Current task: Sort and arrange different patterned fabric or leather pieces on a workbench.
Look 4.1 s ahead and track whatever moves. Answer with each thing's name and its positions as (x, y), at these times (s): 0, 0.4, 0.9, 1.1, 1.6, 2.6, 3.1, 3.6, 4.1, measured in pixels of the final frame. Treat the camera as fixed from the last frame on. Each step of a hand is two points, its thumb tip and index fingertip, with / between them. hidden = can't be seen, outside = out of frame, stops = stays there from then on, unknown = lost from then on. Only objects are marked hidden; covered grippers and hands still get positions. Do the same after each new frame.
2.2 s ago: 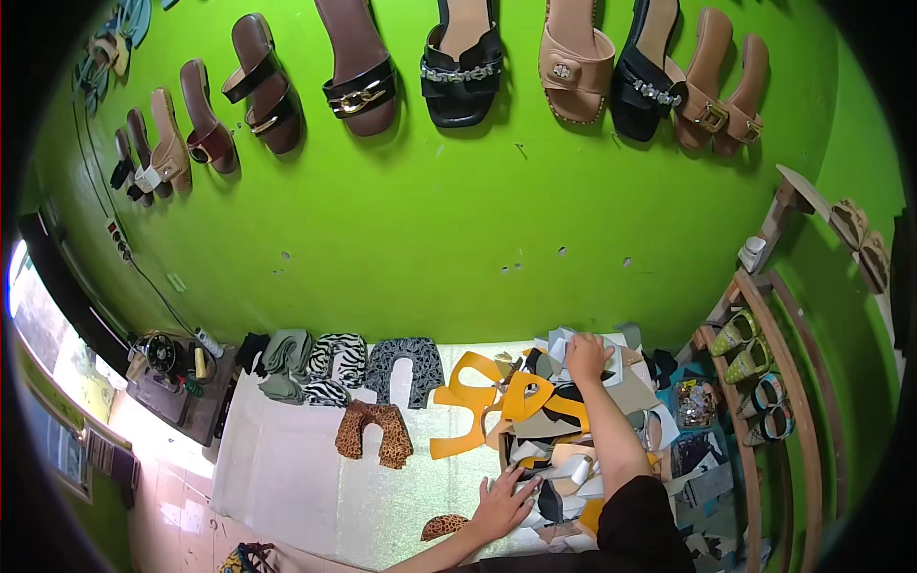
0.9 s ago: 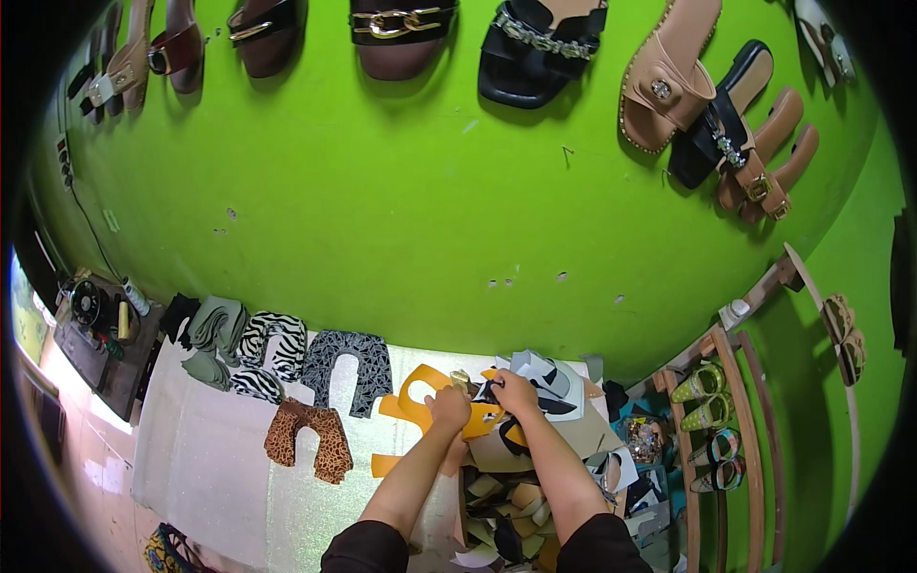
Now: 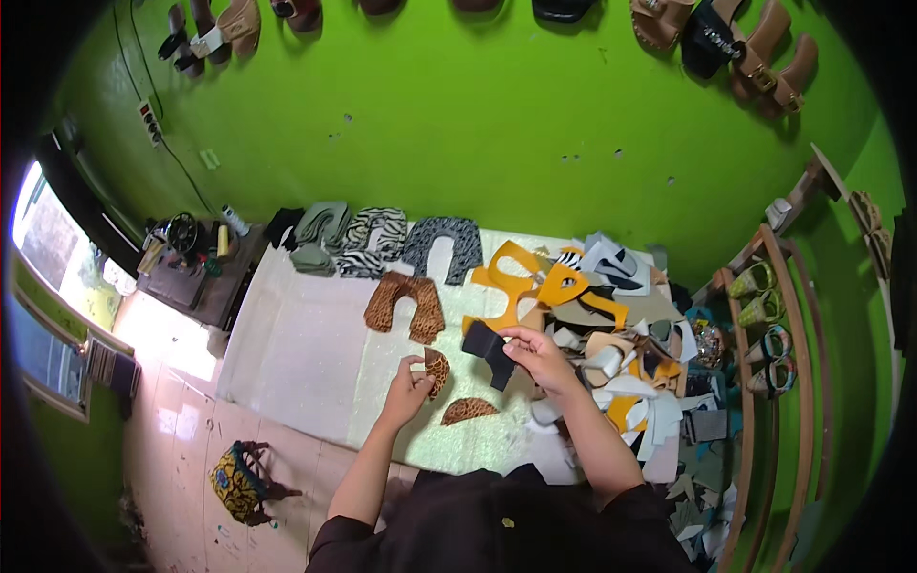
leopard-print half-moon piece: (436, 372) (413, 412) stops
U-shaped leopard-print piece with dark backing: (489, 350) (439, 398) (419, 397) (423, 382) (420, 341) (414, 300) (421, 304) (421, 299) (411, 292)
left hand: (430, 375)/(426, 362) (403, 404)/(394, 382) (399, 413)/(396, 391) (389, 391)/(385, 384) (408, 413)/(407, 408) (392, 309)/(397, 310) (396, 302)/(389, 304) (394, 298)/(396, 289) (443, 409)/(445, 382)
right hand: (505, 344)/(496, 332) (439, 387)/(432, 383) (419, 383)/(416, 379) (425, 367)/(425, 365) (417, 364)/(408, 364) (421, 304)/(426, 316) (431, 300)/(445, 308) (452, 306)/(454, 315) (458, 365)/(448, 365)

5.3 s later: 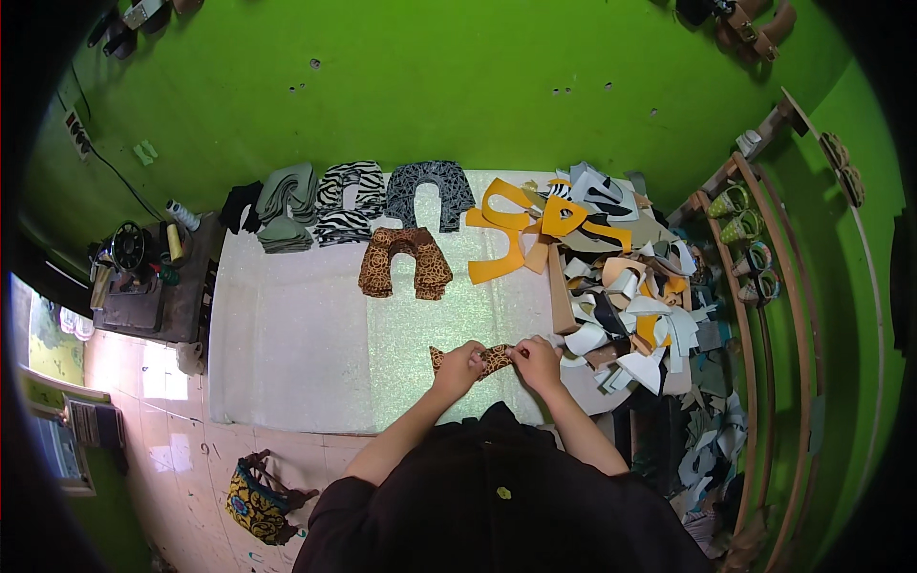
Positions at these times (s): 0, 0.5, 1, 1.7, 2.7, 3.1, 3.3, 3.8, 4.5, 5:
leopard-print half-moon piece: (496, 357) (491, 361) (487, 362) (499, 358) (497, 358) (455, 358) hidden hidden hidden hidden
leopard-print half-moon piece: (437, 360) (443, 373) (440, 365) (496, 353) (499, 356) (459, 357) stops
left hand: (484, 365)/(483, 351) (444, 360)/(445, 345) (443, 374)/(438, 355) (487, 366)/(479, 369) (489, 373)/(482, 349) (446, 373)/(444, 348) (457, 369)/(442, 331) (546, 339)/(537, 307) (595, 306)/(597, 290) (608, 283)/(602, 276)
right hand: (507, 353)/(515, 356) (507, 355)/(514, 354) (498, 346)/(511, 322) (513, 355)/(520, 354) (509, 369)/(512, 350) (470, 370)/(471, 344) (487, 365)/(491, 336) (582, 339)/(583, 323) (611, 327)/(608, 317) (623, 331)/(620, 305)

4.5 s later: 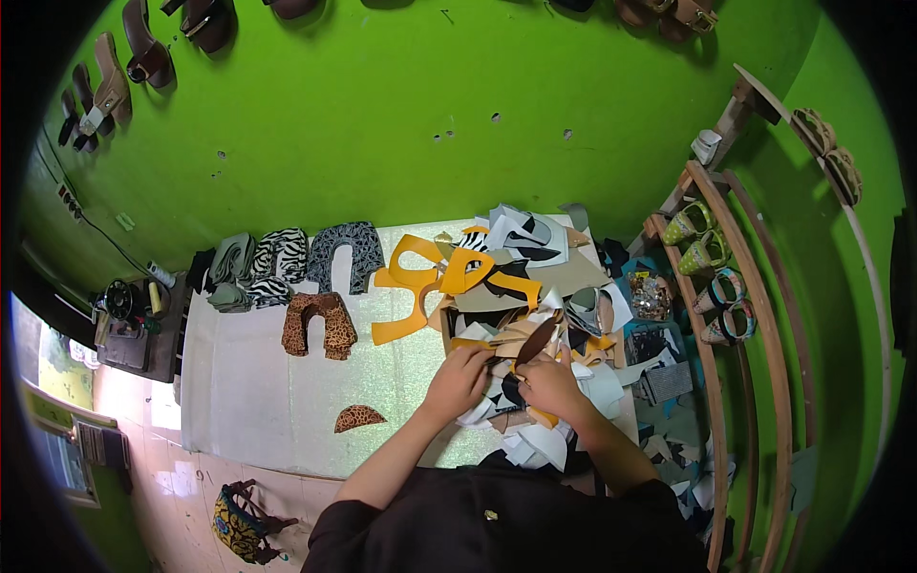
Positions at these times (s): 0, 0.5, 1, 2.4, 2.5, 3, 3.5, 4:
leopard-print half-moon piece: (536, 341) (523, 325) (433, 424) (407, 430) (406, 429) (408, 423) (403, 424) (401, 426)
left hand: (487, 371)/(491, 353) (514, 342)/(509, 333) (426, 430)/(425, 419) (400, 446)/(396, 441) (401, 445)/(398, 439) (399, 437)/(395, 434) (391, 434)/(391, 433) (390, 436)/(389, 436)
right hand: (523, 388)/(522, 376) (528, 395)/(527, 366) (434, 434)/(425, 393) (425, 438)/(423, 424) (426, 437)/(422, 422) (427, 433)/(425, 418) (422, 428)/(426, 419) (420, 424)/(425, 421)

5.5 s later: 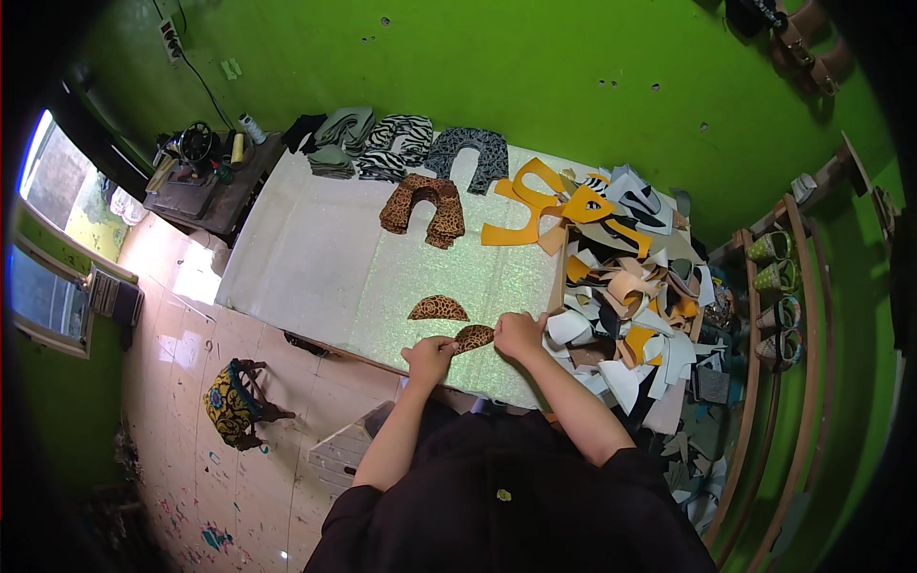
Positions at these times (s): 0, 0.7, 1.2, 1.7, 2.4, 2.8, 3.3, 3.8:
leopard-print half-moon piece: (474, 337) (450, 328) (440, 310) (448, 311) (431, 311) stops
bunch of grey and tan leather scraps: hidden hidden hidden hidden (602, 273) (581, 274) (644, 278) (647, 283)
left hand: (458, 345)/(453, 345) (430, 332)/(428, 326) (420, 312)/(418, 298) (442, 326)/(441, 304) (567, 311)/(575, 291) (563, 322)/(566, 307) (560, 327)/(552, 323) (579, 300)/(568, 304)
right hand: (500, 333)/(501, 337) (463, 336)/(473, 336) (456, 317)/(465, 322) (457, 325)/(451, 310) (582, 310)/(584, 268) (576, 301)/(573, 293) (654, 288)/(665, 278) (664, 291)/(670, 282)

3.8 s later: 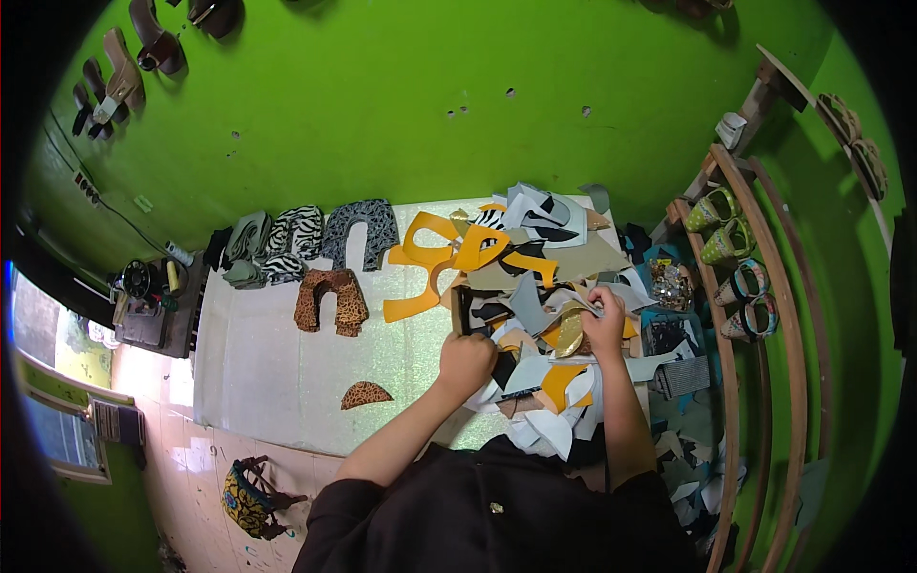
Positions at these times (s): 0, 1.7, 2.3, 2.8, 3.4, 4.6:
leopard-print half-moon piece: hidden (395, 391) (366, 392) stops
bunch of grey and tan leather scraps: (567, 307) (550, 316) stops
left hand: (493, 351)/(484, 357) (390, 375)/(394, 369) (355, 404)/(344, 392) (358, 406)/(339, 394) (423, 350)/(413, 329) (467, 363)/(474, 342)
right hand: (588, 309)/(592, 298) (402, 407)/(402, 394) (391, 392)/(393, 386) (385, 395)/(385, 390) (499, 336)/(504, 329) (471, 327)/(472, 321)

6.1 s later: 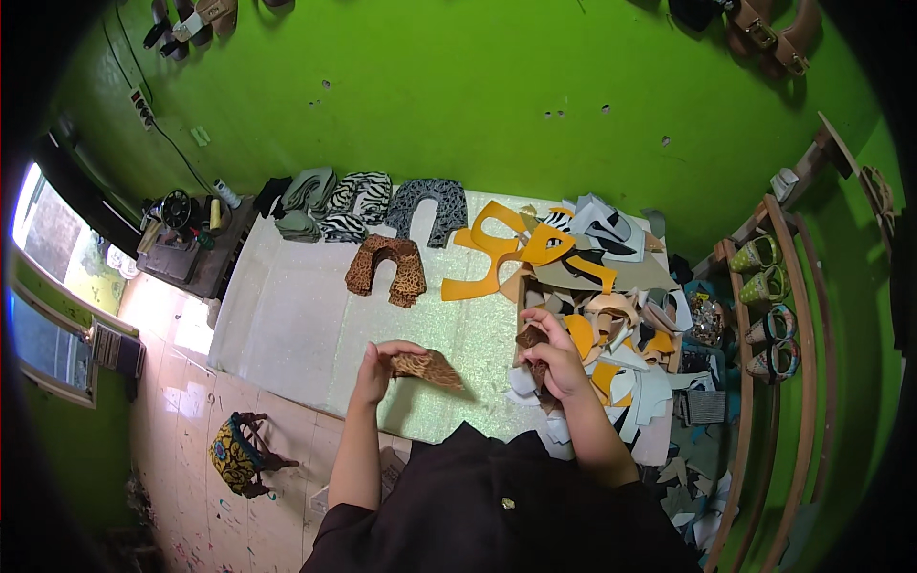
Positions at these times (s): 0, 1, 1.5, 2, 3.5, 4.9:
leopard-print half-moon piece: (428, 368) (412, 364) (409, 364) (402, 367) (402, 367) hidden
leopard-print piece with brown backing: (539, 365) hidden hidden (468, 351) (446, 371) (390, 368)
leopard-print piece with brown backing: (533, 344) hidden hidden (459, 343) (309, 353) (311, 308)
left hand: (386, 348)/(418, 351) (405, 361)/(399, 354) (404, 367)/(387, 348) (472, 391)/(469, 372) (306, 356)/(303, 354) (308, 311)/(310, 306)
right hand: (528, 352)/(524, 312) (436, 377)/(429, 360) (440, 392)/(430, 367) (468, 333)/(449, 317) (453, 368)/(447, 367) (384, 360)/(396, 321)

